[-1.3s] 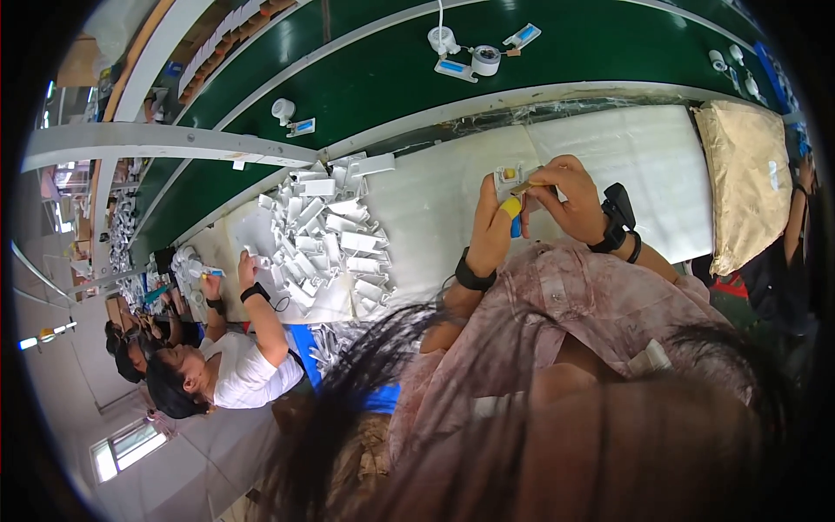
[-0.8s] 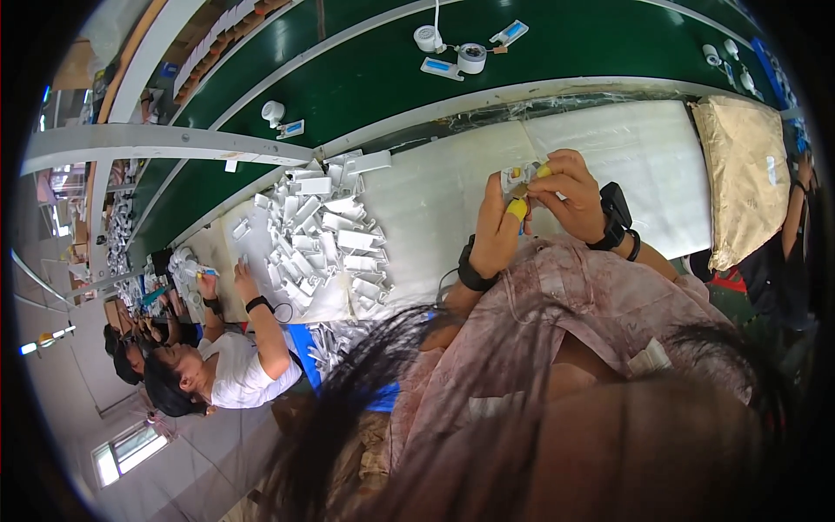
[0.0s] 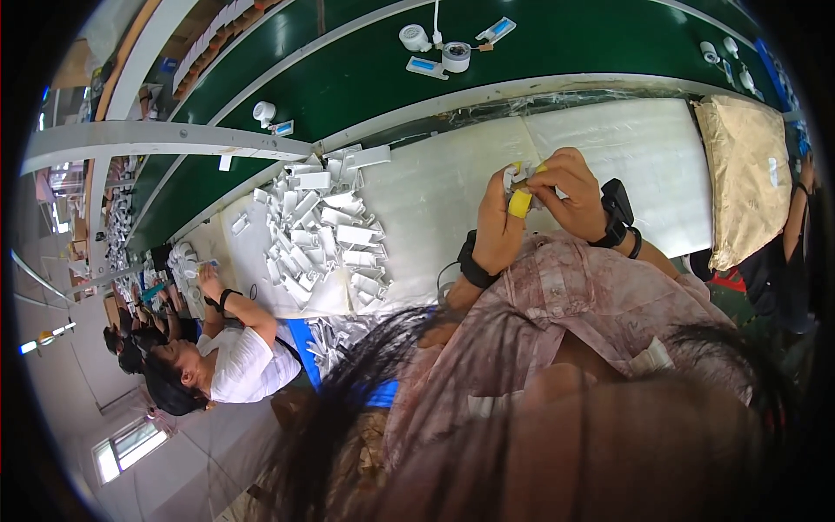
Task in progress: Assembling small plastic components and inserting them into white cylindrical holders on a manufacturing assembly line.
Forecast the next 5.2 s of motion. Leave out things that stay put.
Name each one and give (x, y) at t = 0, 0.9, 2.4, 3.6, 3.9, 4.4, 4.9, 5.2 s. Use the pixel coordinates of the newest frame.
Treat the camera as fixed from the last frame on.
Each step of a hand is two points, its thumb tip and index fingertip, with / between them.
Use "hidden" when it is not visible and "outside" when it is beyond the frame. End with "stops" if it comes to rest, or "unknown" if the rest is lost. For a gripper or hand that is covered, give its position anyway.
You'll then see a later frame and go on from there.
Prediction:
white cylindrical holder assembly with blue-labeled base: (519, 183) (526, 99) (502, 20) stops
white cylindrical holder assembly with blue-labeled base: (419, 48) (419, 48) (514, 170) (510, 156) (520, 155) stops
left hand: (522, 195)/(520, 169) (441, 120)/(430, 100) (486, 199)/(500, 177) (505, 168)/(510, 151) (510, 176)/(516, 157) (514, 179)/(515, 151) (518, 176)/(521, 160) (513, 174)/(519, 150)
right hand: (537, 187)/(536, 180) (535, 90)/(535, 86) (530, 184)/(529, 180) (530, 166)/(528, 159) (531, 170)/(529, 161) (532, 170)/(530, 160) (534, 176)/(530, 166) (536, 177)/(535, 170)

